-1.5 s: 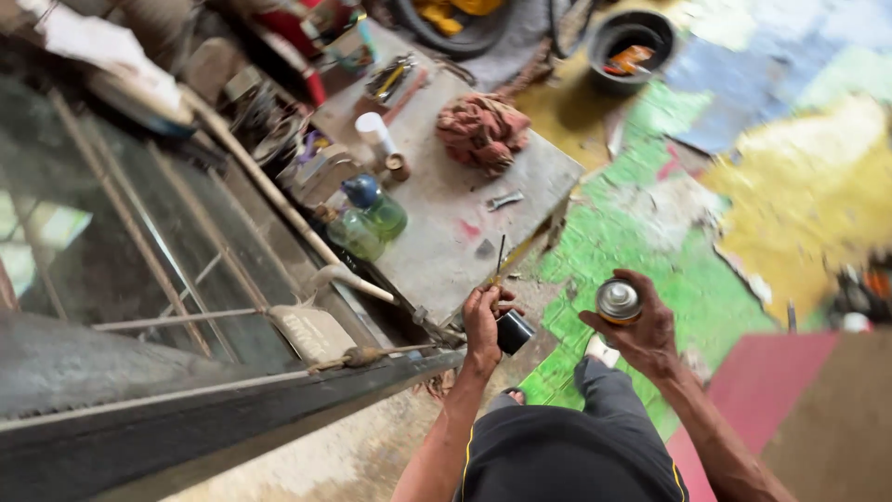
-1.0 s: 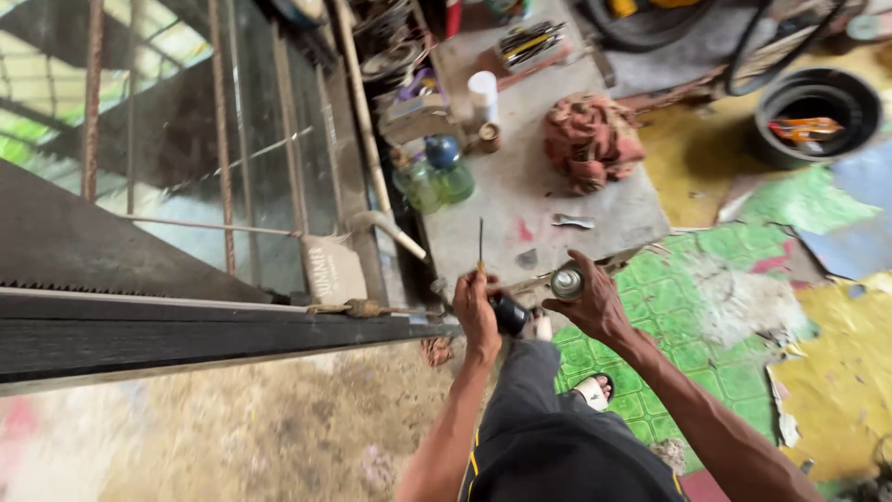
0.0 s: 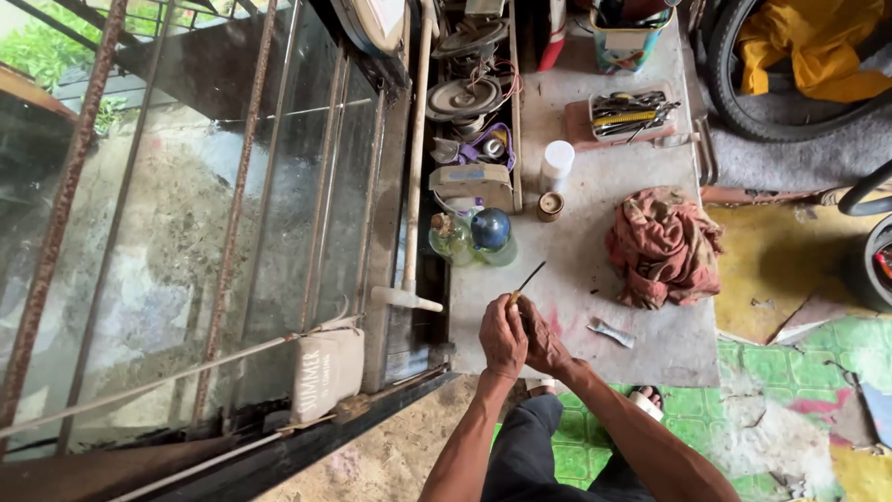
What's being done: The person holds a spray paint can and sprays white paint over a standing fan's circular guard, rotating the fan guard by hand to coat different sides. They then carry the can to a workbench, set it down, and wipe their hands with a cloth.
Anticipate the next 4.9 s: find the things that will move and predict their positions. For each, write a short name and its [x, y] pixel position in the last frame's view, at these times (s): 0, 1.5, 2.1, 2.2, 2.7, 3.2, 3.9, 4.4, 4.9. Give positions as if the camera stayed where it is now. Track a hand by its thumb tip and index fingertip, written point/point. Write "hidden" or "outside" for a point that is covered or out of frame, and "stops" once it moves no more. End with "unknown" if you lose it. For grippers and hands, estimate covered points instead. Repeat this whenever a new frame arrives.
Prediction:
spray paint can: hidden [536, 342] [535, 344] [535, 344] [536, 345] [512, 325] [469, 305] hidden hidden
black spray can cap: hidden [531, 330] [530, 333] [529, 334] [529, 333] [500, 317] hidden hidden hidden
small screwdriver with yellowish handle: [523, 287] [520, 282] [520, 284] [519, 285] [515, 287] [475, 279] [441, 284] [447, 276] [451, 270]
left hand: [514, 305]/[509, 294] [512, 299]/[511, 291] [512, 299]/[510, 291] [511, 299]/[509, 292] [510, 301]/[508, 295] [475, 295]/[474, 289] [443, 302]/[442, 293] [449, 299]/[446, 287] [453, 289]/[452, 281]
right hand: [501, 338]/[506, 292] [524, 357]/[523, 313] [523, 358]/[522, 311] [522, 358]/[524, 311] [524, 357]/[524, 316] [503, 334]/[505, 294] [461, 300]/[462, 284] [459, 299]/[475, 302] [463, 299]/[474, 301]

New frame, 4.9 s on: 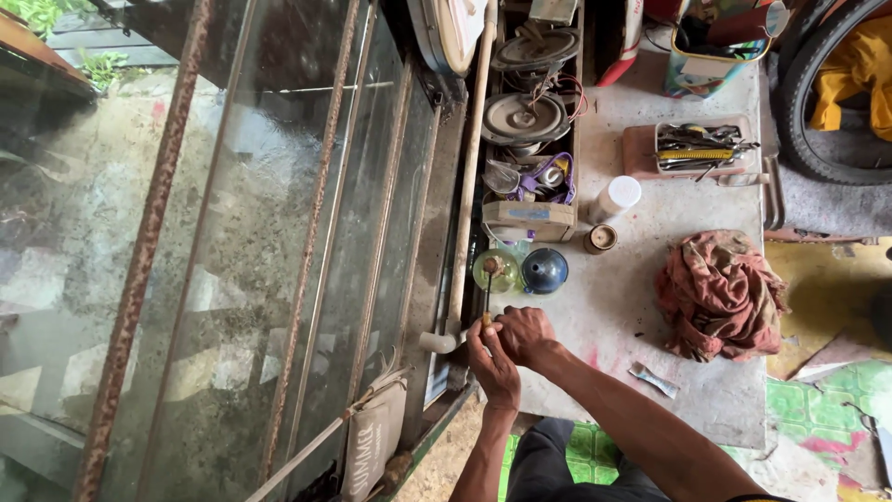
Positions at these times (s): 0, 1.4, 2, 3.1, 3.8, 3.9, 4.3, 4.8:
small screwdriver with yellowish handle: [488, 307] [597, 313] hidden [648, 309] [696, 260] [703, 254] [710, 160] [696, 141]
crumpled red cloth: [719, 296] [685, 315] [663, 328] [653, 312] [653, 316] [652, 314] [647, 319] [641, 331]
left hand: [490, 330]/[486, 318] [612, 336]/[609, 331] [663, 349]/[663, 336] [640, 323]/[655, 332] [709, 290]/[729, 303] [722, 293]/[711, 294] [671, 318]/[648, 304] [636, 309]/[622, 303]
right hand: [493, 331]/[504, 333] [702, 290]/[705, 293] [672, 316]/[667, 317] [687, 299]/[671, 298] [706, 286]/[693, 289] [714, 266]/[707, 262] [735, 158]/[730, 160] [631, 221]/[640, 169]

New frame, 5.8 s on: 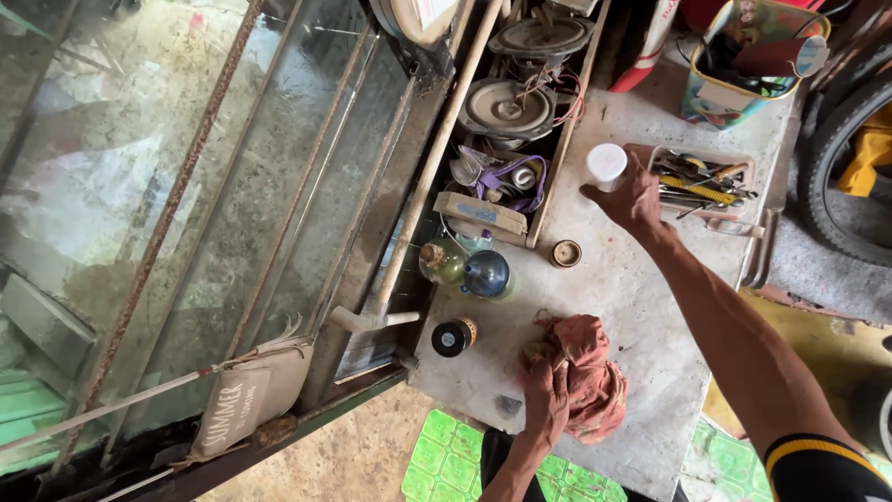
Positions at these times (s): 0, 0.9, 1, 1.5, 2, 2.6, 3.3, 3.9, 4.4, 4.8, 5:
crumpled red cloth: [581, 374] [581, 362] [582, 376] [648, 351] [678, 345] [618, 404] [620, 382] [653, 360] [643, 339] [661, 333] [679, 306]
small white plastic bottle: [606, 166] [577, 179] stops
left hand: [567, 360]/[565, 347] [571, 342]/[572, 331] [582, 340]/[585, 339] [574, 288]/[624, 288] [600, 285]/[678, 280] [587, 277]/[640, 255] [605, 257]/[681, 236] [670, 308]/[693, 319] [681, 362]/[675, 340] [682, 284]/[689, 288] [650, 264]/[658, 293]
right hand: [573, 182]/[621, 138] [578, 343]/[582, 334] [589, 346]/[589, 341] [698, 353]/[672, 358] [698, 345]/[709, 333] [652, 388]/[651, 367] [661, 384]/[661, 379] [715, 324]/[709, 336] [667, 351]/[655, 326] [694, 303]/[671, 297] [658, 331]/[652, 320]

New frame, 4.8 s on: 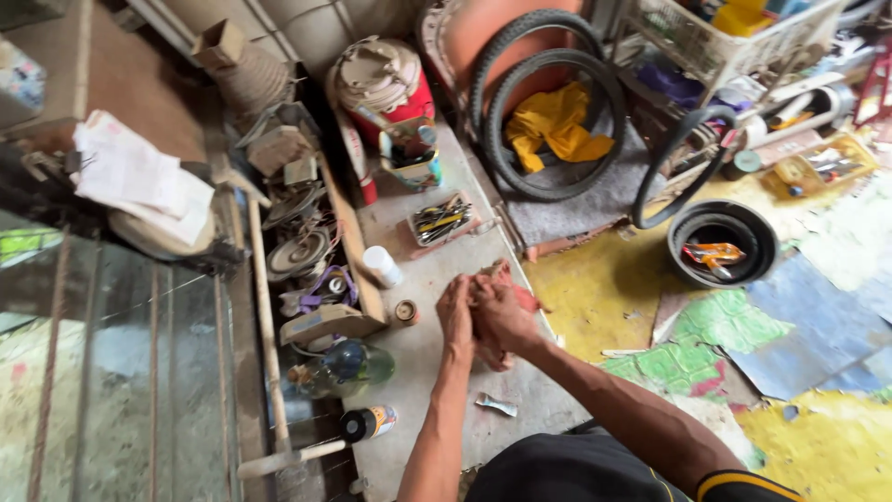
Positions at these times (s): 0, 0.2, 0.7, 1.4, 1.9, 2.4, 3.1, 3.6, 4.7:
crumpled red cloth: [499, 315] [492, 292] [496, 324] [469, 324] [480, 333] [480, 328] [478, 330] [478, 330] hidden
left hand: [462, 277]/[471, 276] [443, 280]/[462, 292] [455, 285]/[471, 290] [440, 276]/[460, 293] [465, 285]/[457, 279] [468, 272]/[476, 270] [600, 392]/[649, 445] [677, 316]/[716, 348] [846, 279]/[841, 287]
right hand: [479, 282]/[470, 289] [466, 310]/[463, 308] [474, 302]/[471, 297] [473, 315]/[473, 291] [491, 315]/[493, 296] [506, 276]/[497, 270] [581, 285]/[543, 274] [752, 351]/[712, 342] outside/[854, 315]

